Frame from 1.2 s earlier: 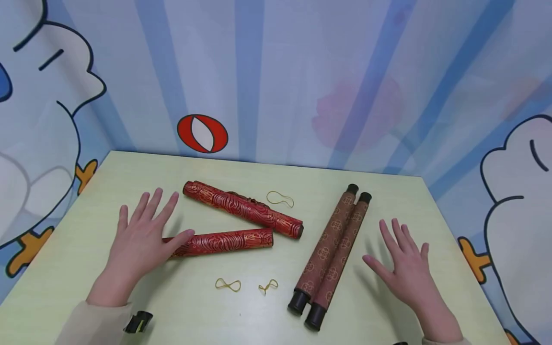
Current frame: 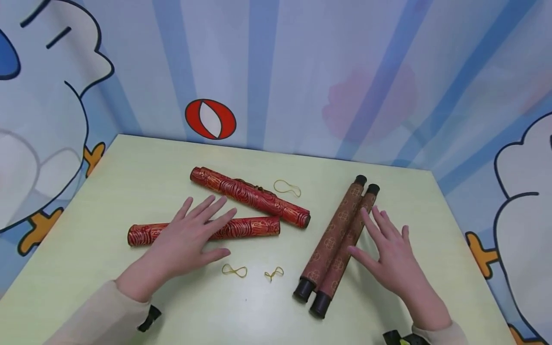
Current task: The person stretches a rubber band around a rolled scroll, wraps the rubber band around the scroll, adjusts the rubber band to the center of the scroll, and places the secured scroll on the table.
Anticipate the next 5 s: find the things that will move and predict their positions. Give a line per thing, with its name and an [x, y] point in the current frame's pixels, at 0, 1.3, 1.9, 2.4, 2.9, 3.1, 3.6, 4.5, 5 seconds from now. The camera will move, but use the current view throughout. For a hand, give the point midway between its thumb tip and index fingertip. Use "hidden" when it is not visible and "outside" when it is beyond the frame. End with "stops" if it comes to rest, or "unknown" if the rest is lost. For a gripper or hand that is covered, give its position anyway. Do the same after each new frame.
yellow rubber band: [234, 270] [237, 270] [240, 268] [246, 243] [262, 224] [269, 219] [279, 214] stops
left hand: [235, 227] [234, 259] [236, 255] [244, 237] [258, 220] [264, 216] [272, 211] [269, 203] [269, 213]
right hand: [348, 225] [331, 229] [320, 230] [306, 226] [293, 223] [288, 220] [279, 213] [288, 207] [293, 206]

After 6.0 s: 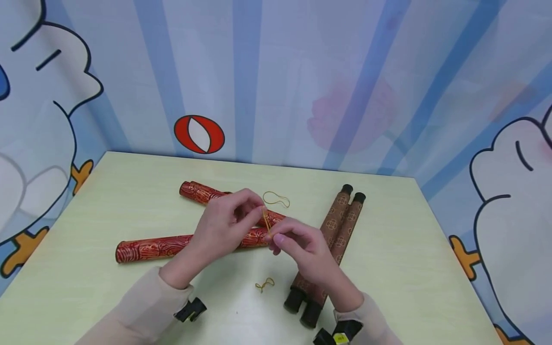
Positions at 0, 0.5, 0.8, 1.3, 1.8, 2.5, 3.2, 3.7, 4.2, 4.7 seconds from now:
yellow rubber band: [267, 223] [276, 232] [278, 239] [283, 246] [299, 238] [302, 240] [303, 241] [301, 242] stops
left hand: [264, 208] [277, 221] [277, 225] [272, 223] [250, 208] [250, 202] [243, 202] stops
right hand: [272, 233] [272, 235] [268, 242] [274, 241] [287, 232] [290, 231] [289, 233] [289, 236] stops

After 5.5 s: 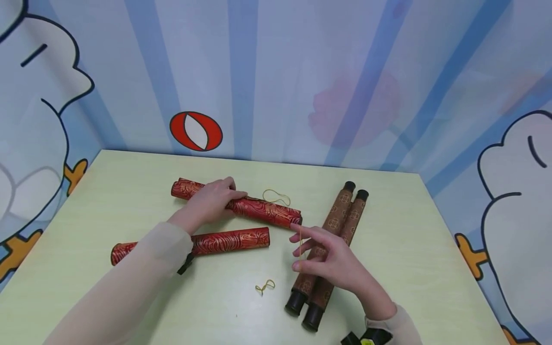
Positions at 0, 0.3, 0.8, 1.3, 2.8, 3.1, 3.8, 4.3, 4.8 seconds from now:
red and gold rolled scroll: [236, 204] [233, 199] [233, 190] [237, 186] [240, 192] stops
yellow rubber band: [301, 247] [303, 244] [311, 236] [328, 221] [321, 207] [318, 206] [314, 206] [304, 203] [307, 200]
left hand: [243, 203] [240, 197] [241, 187] stops
right hand: [289, 239] [291, 236] [299, 229] [316, 213] [309, 201] [306, 200] [306, 205] [315, 199] [308, 203]

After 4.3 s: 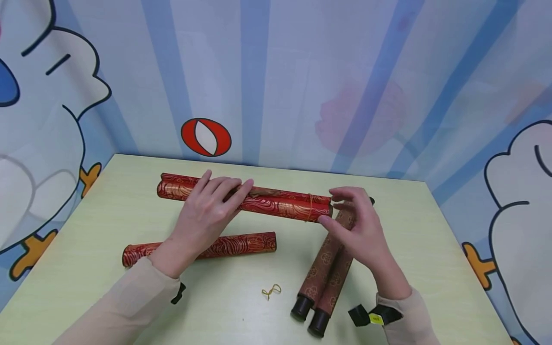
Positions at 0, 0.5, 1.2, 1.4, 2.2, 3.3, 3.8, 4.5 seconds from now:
red and gold rolled scroll: [245, 198] [247, 199] [247, 203] [247, 202] [247, 196] [258, 194] [251, 193] [251, 195]
left hand: [249, 191] [251, 191] [254, 196] [255, 196] [253, 192] [259, 185] [256, 185] [256, 189]
right hand: [321, 204] [314, 207] [305, 203] [305, 203] [296, 220] [297, 215] [304, 214] [310, 214]

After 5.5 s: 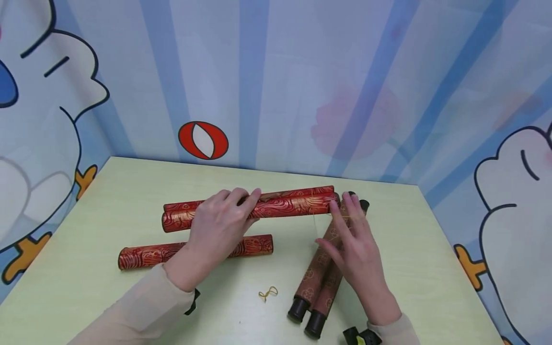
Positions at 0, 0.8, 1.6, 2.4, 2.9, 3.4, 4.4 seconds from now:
yellow rubber band: [314, 217] [312, 211] [311, 209] [314, 206] [313, 203] [311, 207] [308, 203]
left hand: [260, 203] [256, 202] [251, 202] [252, 203] [249, 197] stops
right hand: [320, 218] [315, 206] [309, 206] [309, 207] [317, 204] [311, 206] [308, 203]

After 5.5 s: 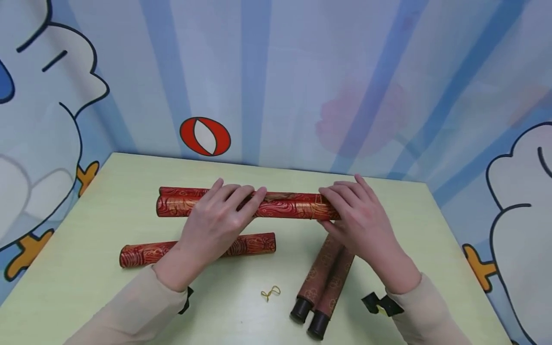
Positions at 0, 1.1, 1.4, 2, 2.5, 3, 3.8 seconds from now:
red and gold rolled scroll: [250, 204] [255, 205] [259, 205] [264, 205] [281, 204] stops
yellow rubber band: [316, 205] [317, 206] [314, 206] hidden hidden [329, 204] [330, 203]
left hand: [257, 194] [263, 196] [265, 196] [271, 197] [262, 199] [256, 196] [249, 192]
right hand: [315, 204] [313, 205] [305, 205] [310, 203] [324, 198] [328, 201] [332, 200]

